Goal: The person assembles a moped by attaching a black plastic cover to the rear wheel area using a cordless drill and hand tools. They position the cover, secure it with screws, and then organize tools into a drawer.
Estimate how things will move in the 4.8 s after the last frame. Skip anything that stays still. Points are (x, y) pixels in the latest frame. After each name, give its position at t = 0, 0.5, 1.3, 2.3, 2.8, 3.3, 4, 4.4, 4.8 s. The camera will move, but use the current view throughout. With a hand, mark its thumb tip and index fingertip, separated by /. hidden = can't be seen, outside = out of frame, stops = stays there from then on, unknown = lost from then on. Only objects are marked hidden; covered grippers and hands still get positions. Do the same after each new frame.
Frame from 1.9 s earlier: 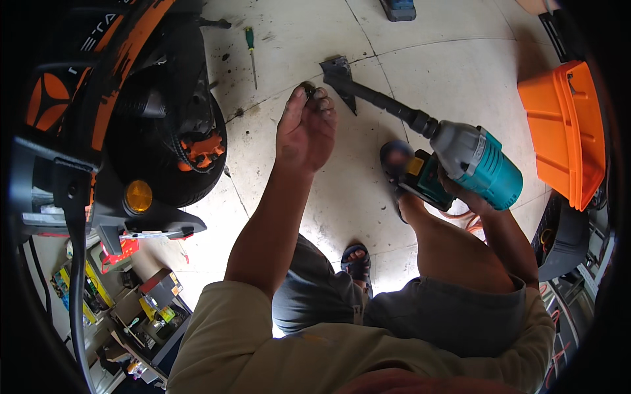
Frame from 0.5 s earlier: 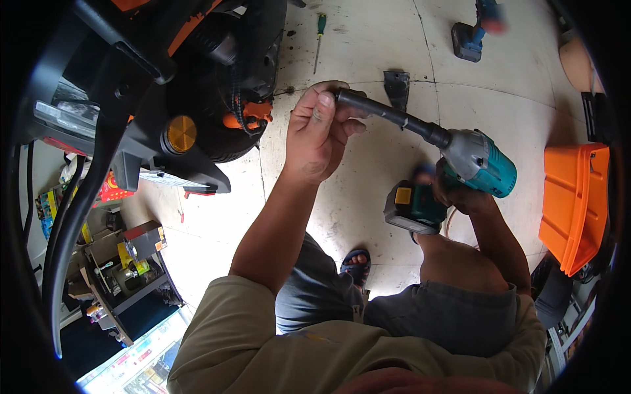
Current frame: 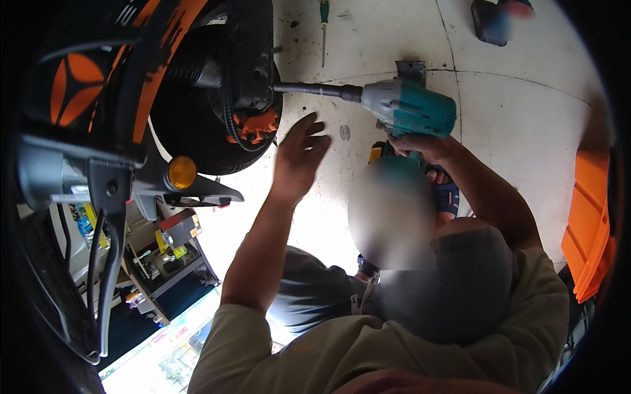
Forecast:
teal cordless impact wrench: (409, 110) (375, 79) (365, 79) (362, 64) (358, 72) (358, 68) (462, 17) (483, 20) (477, 21)
left hand: (318, 140)/(313, 115) (143, 249)/(138, 236) (150, 216)/(124, 223) (159, 208)/(126, 220) (156, 209)/(126, 223) (160, 205)/(126, 219) (152, 220)/(137, 224) (153, 220)/(140, 216) (149, 219)/(136, 216)
right hand: (398, 144)/(391, 136) (372, 118)/(364, 112) (362, 117)/(355, 110) (362, 104)/(356, 96) (360, 109)/(355, 98) (360, 110)/(355, 100) (455, 37)/(455, 29) (465, 27)/(465, 17) (473, 46)/(485, 37)

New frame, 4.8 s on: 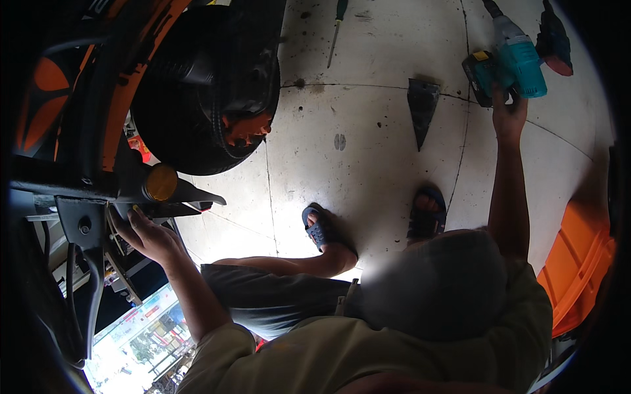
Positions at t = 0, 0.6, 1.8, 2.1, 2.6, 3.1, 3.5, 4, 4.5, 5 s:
triangular black plastic cap: (423, 107) (392, 111) (268, 84) (263, 83) (261, 85) (251, 88) (255, 86) (243, 86) (250, 84) (250, 84)
left hand: (128, 214)/(114, 208) (334, 187)/(337, 173) (266, 114)/(253, 111) (255, 109)/(244, 104) (247, 104)/(244, 99) (251, 106)/(245, 108) (255, 106)/(258, 104) (280, 168)/(284, 162) (288, 121)/(244, 107) (285, 128)/(249, 105)
right hand: (497, 82)/(511, 76) (411, 140)/(411, 126) (276, 40)/(278, 37) (273, 48)/(282, 40) (260, 72)/(262, 50) outside (284, 9)/outside (223, 92)/(231, 43) (385, 109)/(383, 94) (404, 53)/(422, 34)

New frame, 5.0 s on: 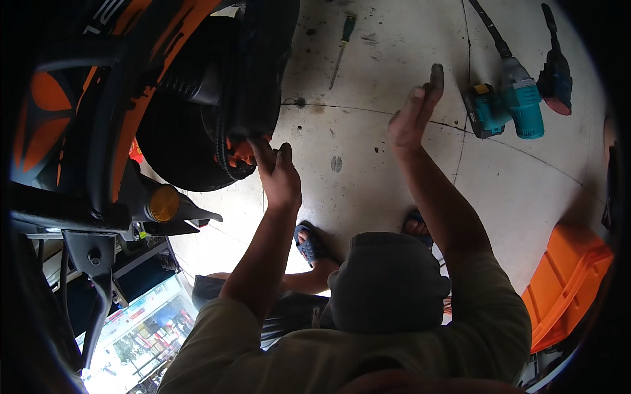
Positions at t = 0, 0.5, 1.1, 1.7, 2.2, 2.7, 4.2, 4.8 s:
left hand: (288, 150)/(253, 123) (281, 134)/(264, 121) (351, 225)/(351, 220) (243, 365)/(251, 366) (202, 377)/(205, 375) (167, 354)/(170, 350) (84, 156)/(90, 155) (92, 38)/(95, 39)
right hand: (413, 87)/(431, 68) (351, 48)/(346, 44) (465, 191)/(459, 188) outside outside outside (108, 192)/(108, 202) (101, 232)/(106, 231)

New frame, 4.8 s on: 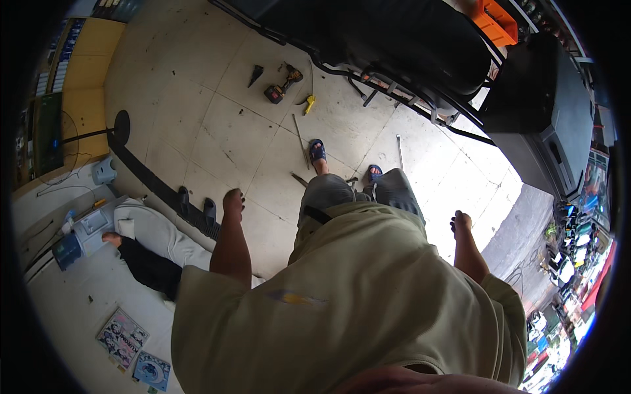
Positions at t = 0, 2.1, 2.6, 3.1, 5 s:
long black plastic swingarm cover: hidden hidden (338, 82) (368, 125) (388, 116)
left hand: (238, 190)/(240, 191) (332, 76)/(330, 70) (336, 104)/(335, 104) (378, 136)/(375, 134) (384, 71)/(383, 73)

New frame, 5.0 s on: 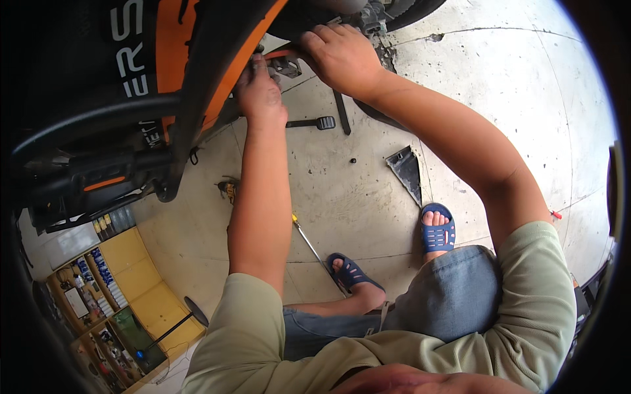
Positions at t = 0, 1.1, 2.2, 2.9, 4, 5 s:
long black plastic swingarm cover: (383, 115) (383, 115) (352, 146) (354, 98) (323, 100) (336, 50)
left hand: (257, 54)/(264, 58) (294, 88)/(266, 56) (261, 186)/(287, 153) (263, 117)/(295, 93) (254, 94)/(273, 66) (255, 91)/(289, 74)
right hand: (307, 57)/(305, 43) (336, 82)/(328, 64) (418, 151)/(442, 84) (430, 110)/(441, 80) (398, 102)/(395, 82) (380, 42)/outside

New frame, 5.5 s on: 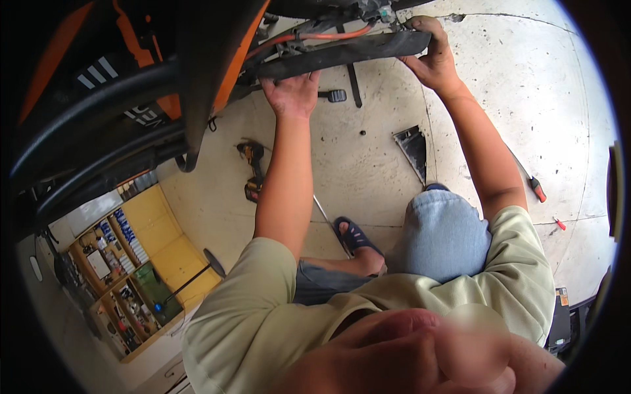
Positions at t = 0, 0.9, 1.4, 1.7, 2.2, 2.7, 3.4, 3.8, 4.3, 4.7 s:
long black plastic swingarm cover: (342, 54) (325, 37) (336, 24) (339, 25) (344, 19) (344, 22) (332, 26) (332, 18) hidden hidden
left hand: (260, 68)/(284, 44) (286, 80)/(297, 81) (345, 37)/(307, 1) (335, 37)/(308, 11) (335, 28)/(308, 9) (343, 21)/(317, 5) (337, 24)/(315, 1) (344, 26)/(301, 5) (360, 24)/(318, 1) (351, 34)/(323, 9)
right hand: (394, 51)/(411, 23) (375, 34)/outside (386, 33)/outside (397, 26)/(397, 2) (396, 24)/outside (403, 16)/outside (394, 14)/outside (396, 18)/outside (374, 139)/(364, 125) (363, 135)/(367, 120)

